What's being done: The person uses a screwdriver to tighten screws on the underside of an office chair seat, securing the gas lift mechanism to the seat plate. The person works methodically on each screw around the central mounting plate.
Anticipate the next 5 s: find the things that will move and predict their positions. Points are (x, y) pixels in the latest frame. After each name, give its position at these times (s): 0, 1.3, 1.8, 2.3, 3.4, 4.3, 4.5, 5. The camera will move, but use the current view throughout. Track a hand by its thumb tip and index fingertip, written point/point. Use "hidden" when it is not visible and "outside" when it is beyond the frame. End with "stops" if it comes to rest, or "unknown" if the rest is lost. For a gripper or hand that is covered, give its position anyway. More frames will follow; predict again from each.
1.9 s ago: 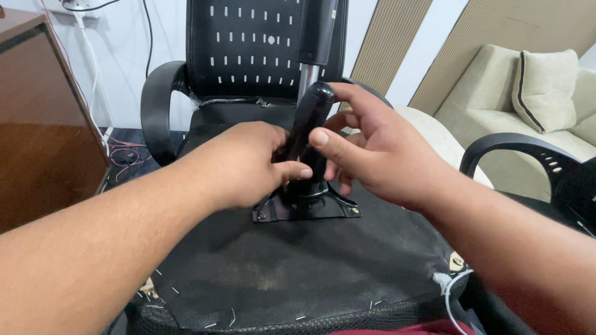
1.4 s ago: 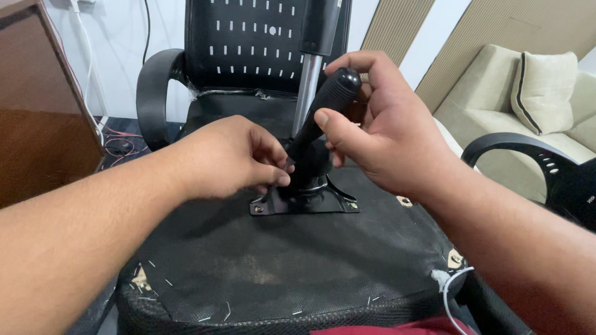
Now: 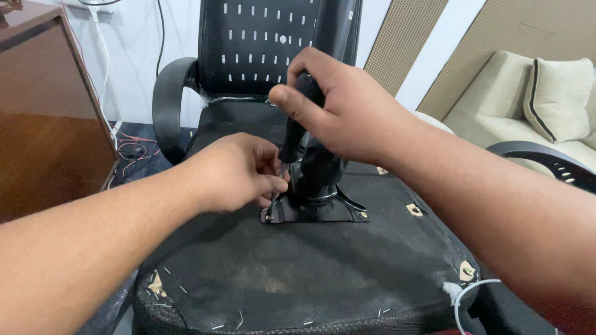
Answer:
black-handled screwdriver: (295, 138) (276, 138) (275, 138) (282, 142) (283, 144) (316, 137) (313, 140) (305, 142)
left hand: (285, 184)/(274, 187) (280, 211)/(278, 211) (277, 217)/(275, 213) (280, 217)/(277, 215) (286, 218)/(277, 215) (294, 182)/(289, 175) (293, 186)/(286, 182) (292, 185)/(283, 180)
right hand: (278, 98)/(295, 88) (260, 105)/(260, 90) (261, 104)/(274, 97) (255, 100)/(269, 94) (277, 115)/(269, 80) (321, 114)/(325, 113) (315, 119)/(322, 117) (309, 122)/(306, 101)

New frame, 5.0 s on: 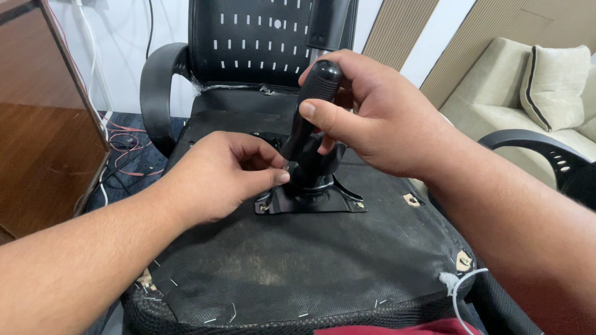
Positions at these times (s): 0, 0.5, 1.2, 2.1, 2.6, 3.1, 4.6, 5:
black-handled screwdriver: (302, 133) (301, 132) (271, 124) (289, 130) (291, 123) (287, 124) (276, 126) (279, 128)
left hand: (288, 178)/(279, 173) (286, 177)/(278, 172) (275, 175)/(268, 178) (291, 181)/(273, 181) (291, 179)/(272, 178) (289, 177)/(270, 173) (288, 182)/(261, 188) (290, 183)/(262, 188)
right hand: (306, 111)/(304, 88) (307, 110)/(304, 78) (269, 89)/(252, 67) (299, 108)/(285, 68) (310, 104)/(282, 64) (306, 107)/(281, 66) (245, 87)/(266, 70) (274, 94)/(268, 70)

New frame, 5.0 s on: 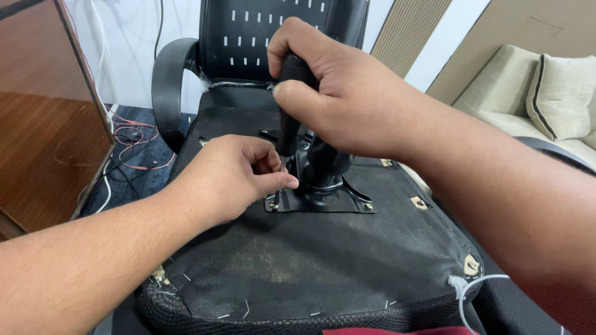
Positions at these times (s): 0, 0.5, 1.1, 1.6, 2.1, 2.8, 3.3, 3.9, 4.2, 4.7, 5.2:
black-handled screwdriver: (290, 128) (289, 131) (292, 132) (295, 129) (301, 126) (300, 124) (285, 128) (299, 125) (301, 120) (289, 124) (277, 127)
left hand: (298, 184)/(271, 188) (292, 190)/(278, 189) (281, 200)/(274, 198) (280, 197)/(278, 197) (283, 192)/(284, 191) (283, 194)/(275, 193) (280, 196)/(276, 193) (282, 194)/(287, 191) (282, 193)/(285, 190) (277, 194)/(279, 192) (280, 194)/(276, 197)
right hand: (287, 95)/(281, 71) (269, 92)/(284, 74) (281, 93)/(285, 78) (280, 93)/(295, 78) (295, 94)/(300, 64) (298, 94)/(289, 63) (281, 91)/(265, 77) (276, 90)/(301, 69) (279, 84)/(298, 68) (262, 84)/(286, 71) (274, 96)/(255, 70)

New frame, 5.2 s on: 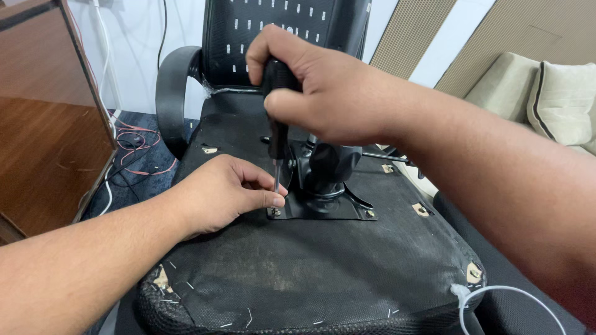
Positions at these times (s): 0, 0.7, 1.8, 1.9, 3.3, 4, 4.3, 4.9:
black-handled screwdriver: (278, 134) (290, 130) (297, 131) (295, 132) (305, 134) (308, 127) (309, 126) (299, 127)
right hand: (276, 104)/(257, 79) (278, 97)/(275, 87) (285, 103)/(292, 82) (288, 104)/(287, 78) (293, 112)/(299, 82) (324, 111)/(303, 69) (324, 108)/(307, 73) (292, 97)/(297, 80)

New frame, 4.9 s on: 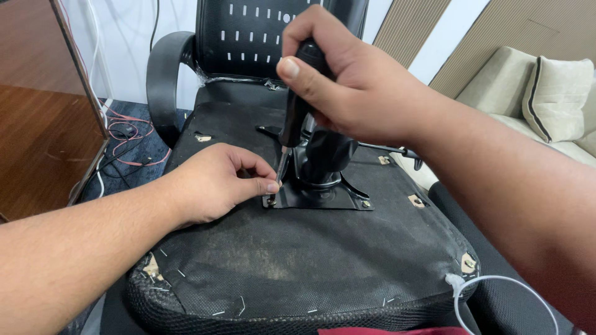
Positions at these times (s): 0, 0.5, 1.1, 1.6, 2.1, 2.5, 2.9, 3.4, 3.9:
black-handled screwdriver: (296, 114) (277, 112) (285, 116) (278, 117) (284, 118) (288, 115) (291, 116) stops
left hand: (275, 189)/(273, 189) (273, 191)/(268, 191) (278, 152)/(292, 164) (276, 180)/(286, 188) (275, 184)/(285, 182) (276, 182)/(282, 182) (281, 182)/(282, 184) (281, 183)/(278, 188) (281, 185)/(277, 188)
right hand: (289, 81)/(294, 64) (259, 81)/(259, 63) (272, 76)/(282, 62) (260, 74)/(266, 64) (275, 84)/(269, 76) (287, 69)/(277, 72) (276, 75)/(289, 71) (272, 77)/(287, 64) (282, 74)/(290, 68)

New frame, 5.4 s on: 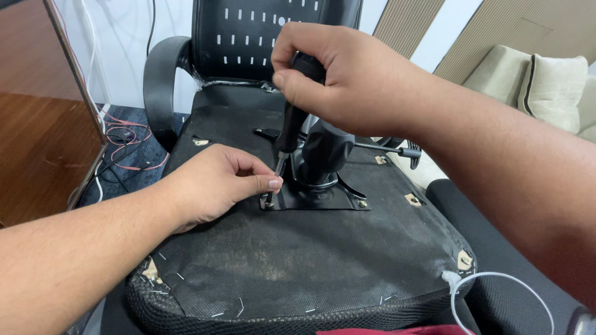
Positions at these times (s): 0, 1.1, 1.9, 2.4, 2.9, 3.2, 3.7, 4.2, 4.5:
left hand: (277, 185)/(274, 192) (282, 187)/(273, 193) (280, 191)/(276, 193) (279, 190)/(277, 191) (284, 191)/(280, 191) (283, 191)/(279, 191) (283, 192)/(278, 193) (275, 157)/(274, 191) (263, 135)/(274, 187)
right hand: (284, 82)/(286, 77) (300, 88)/(282, 70) (298, 88)/(283, 66) (301, 87)/(280, 71) (296, 91)/(285, 70) (305, 90)/(288, 64) (305, 99)/(291, 72) (286, 90)/(293, 66) (303, 93)/(299, 60)

